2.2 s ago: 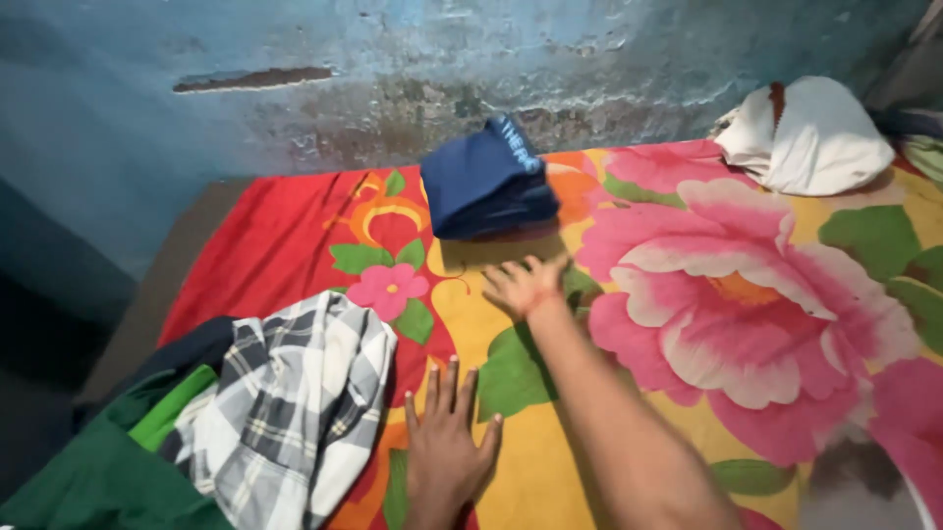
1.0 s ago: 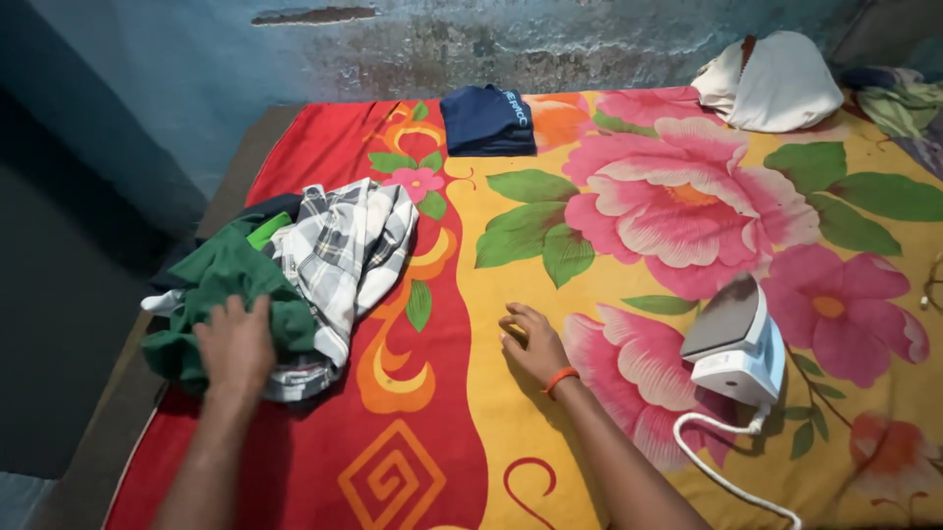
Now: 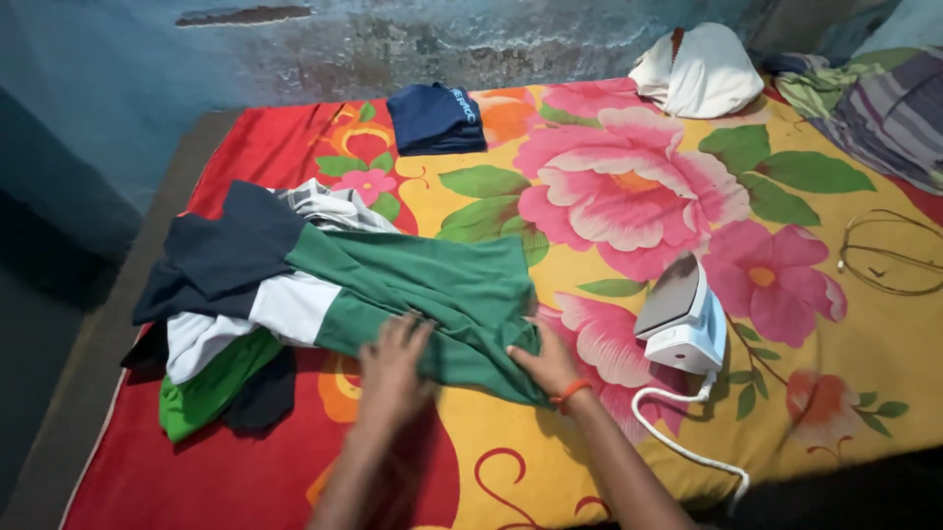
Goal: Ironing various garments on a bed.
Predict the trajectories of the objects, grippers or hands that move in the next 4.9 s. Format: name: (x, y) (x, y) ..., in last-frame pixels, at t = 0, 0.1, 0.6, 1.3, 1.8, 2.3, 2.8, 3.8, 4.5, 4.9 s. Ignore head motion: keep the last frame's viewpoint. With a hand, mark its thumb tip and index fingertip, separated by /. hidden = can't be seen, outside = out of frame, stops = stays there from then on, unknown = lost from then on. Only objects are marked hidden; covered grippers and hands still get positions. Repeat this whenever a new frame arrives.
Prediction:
green, white and navy t-shirt: (390, 294) (395, 295) (442, 228) (546, 314) (582, 244) (547, 302) (555, 318) (547, 258) (514, 302) (508, 320)
grey and white plaid shirt: (336, 209) (336, 209) (336, 209) (345, 254) (242, 245) (214, 256) stops
left hand: (425, 378)/(428, 318) (381, 365)/(387, 304) (312, 171)/(316, 136) (378, 321)/(381, 302) (127, 283)/(122, 266) (475, 341)/(457, 313) (475, 270)/(469, 261) (518, 313)/(493, 299) (375, 342)/(376, 333) (363, 401)/(382, 405)
right hand: (520, 339)/(531, 317) (535, 327)/(542, 305) (640, 254)/(643, 217) (591, 291)/(609, 308) (622, 217)/(612, 215) (583, 337)/(590, 352) (618, 304)/(625, 301) (620, 326)/(638, 307) (667, 321)/(652, 327) (677, 367)/(645, 367)

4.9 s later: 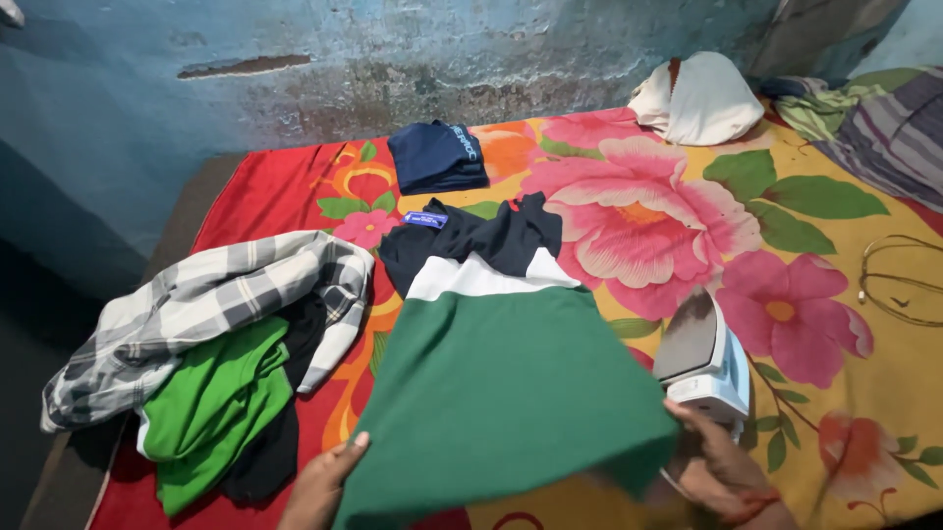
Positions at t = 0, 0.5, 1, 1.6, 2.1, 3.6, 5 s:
green, white and navy t-shirt: (501, 353) (515, 292) outside (503, 267) (507, 307) (492, 310) (492, 310)
white and blue iron: (704, 361) (704, 361) (704, 361) (704, 361) (704, 361) (556, 323) (499, 398)
left hand: (356, 437)/(376, 441) (335, 254)/(356, 254) outside (360, 350)/(353, 351) (339, 406)/(331, 403) (594, 478)/(595, 467) (425, 373)/(418, 340)
right hand: (671, 402)/(639, 402) (712, 247)/(683, 250) outside (644, 345)/(660, 323) (672, 419)/(699, 411) (567, 293)/(562, 261) (498, 398)/(528, 380)

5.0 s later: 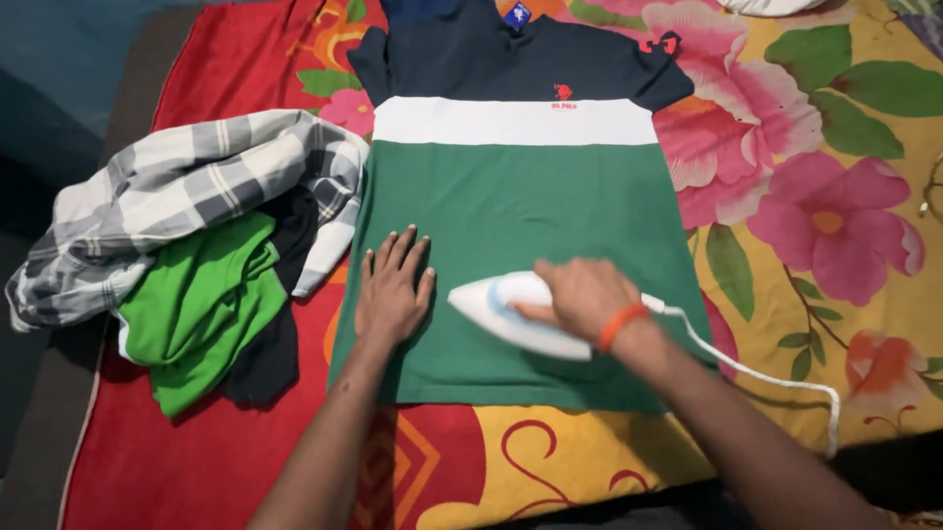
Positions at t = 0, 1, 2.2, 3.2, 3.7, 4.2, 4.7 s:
white and blue iron: (528, 314) (581, 298) (597, 203) (657, 258) (676, 234) (660, 343) (620, 338)
left hand: (430, 272)/(422, 237) (431, 266)/(423, 230) (471, 269)/(455, 225) (473, 267)/(455, 225) (472, 266)/(455, 224) (469, 267)/(452, 225) (466, 274)/(450, 232)
right hand: (514, 304)/(547, 285) (573, 260)/(583, 248) (598, 175)/(610, 146) (665, 224)/(683, 197) (681, 198)/(698, 171) (649, 305)/(658, 267) (601, 283)/(606, 244)

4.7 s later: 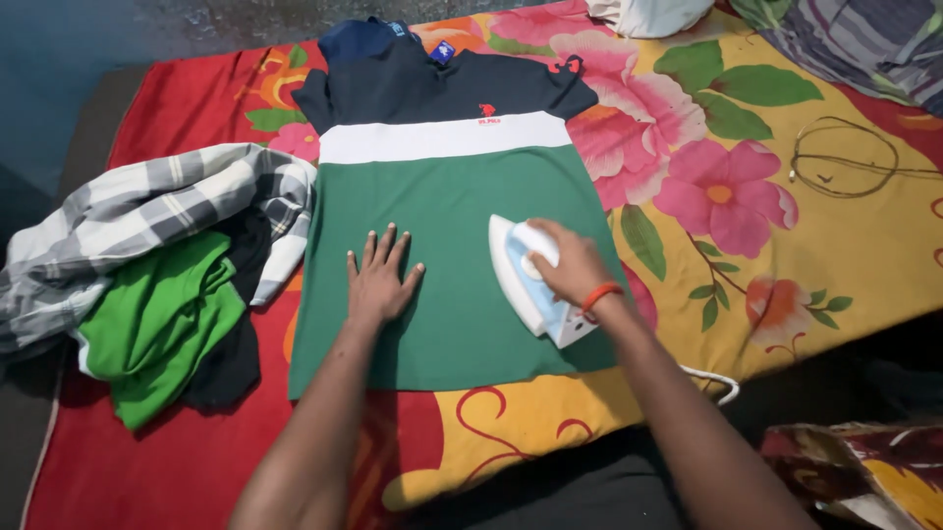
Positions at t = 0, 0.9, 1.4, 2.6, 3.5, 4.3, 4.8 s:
white and blue iron: (538, 280) (450, 247) (376, 305) (481, 293) (489, 284) (550, 278) (455, 226)
left hand: (420, 267)/(402, 231) (321, 307)/(292, 285) (294, 310)/(283, 309) (413, 284)/(396, 248) stops
right hand: (533, 254)/(534, 220) (432, 220)/(430, 196) (356, 288)/(343, 261) (469, 266)/(461, 238) (475, 264)/(470, 234) (536, 243)/(542, 213) (446, 203)/(451, 179)

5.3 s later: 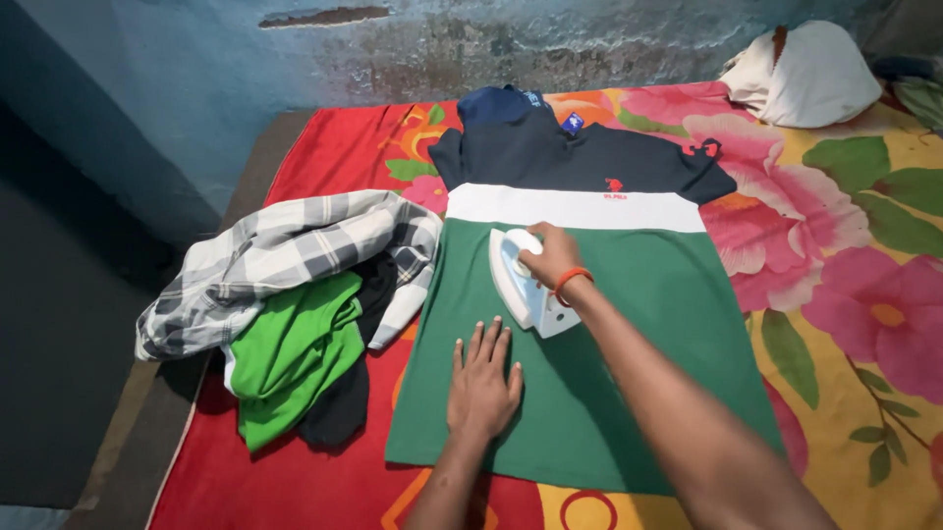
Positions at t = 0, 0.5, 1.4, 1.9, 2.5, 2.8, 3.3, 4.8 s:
green, white and navy t-shirt: (579, 284) (579, 284) (579, 284) (579, 284) (579, 284) (579, 284) (579, 284) (552, 271)
white and blue iron: (530, 281) (497, 290) (633, 283) (677, 309) (842, 335) (867, 346) stops
left hand: (517, 367)/(503, 329) (504, 349)/(481, 313) (504, 348)/(474, 318) (502, 346)/(473, 316) (504, 344)/(475, 312) (500, 342)/(472, 310) (501, 341)/(473, 310) (622, 305)/(600, 274)
right hand: (521, 258)/(525, 235) (488, 263)/(490, 241) (637, 251)/(653, 233) (686, 279)/(705, 259) (886, 336)/(887, 344) outside (733, 351)/(764, 344) (690, 248)/(695, 253)

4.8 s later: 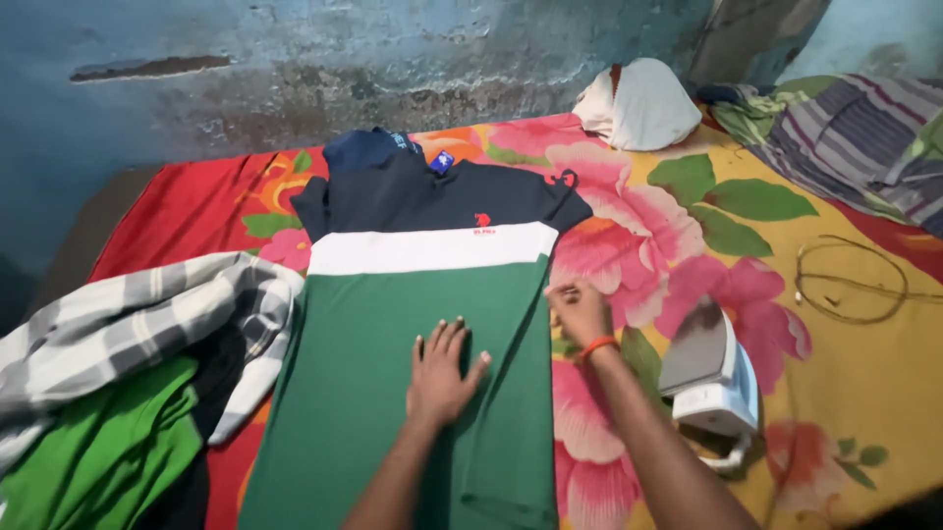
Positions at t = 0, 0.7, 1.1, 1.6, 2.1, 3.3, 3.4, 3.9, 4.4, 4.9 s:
green, white and navy t-shirt: (424, 331) (420, 330) (403, 329) (405, 332) (407, 337) (414, 326) stops
left hand: (487, 362)/(466, 331) (483, 402)/(479, 382) (483, 406)/(474, 387) (490, 407)/(476, 375) (491, 383)/(476, 355) (504, 477)/(488, 472) (501, 482)/(487, 482) (475, 487)/(456, 486) (433, 351)/(408, 321) (436, 365)/(409, 326)
right hand: (549, 294)/(556, 297) (566, 220)/(578, 230) (472, 206)/(479, 201) (483, 219)/(492, 221) (530, 375)/(544, 369) outside/(577, 509) (562, 523)/(570, 504) (472, 434)/(484, 410) (455, 327)/(468, 310) (421, 231)/(431, 216)

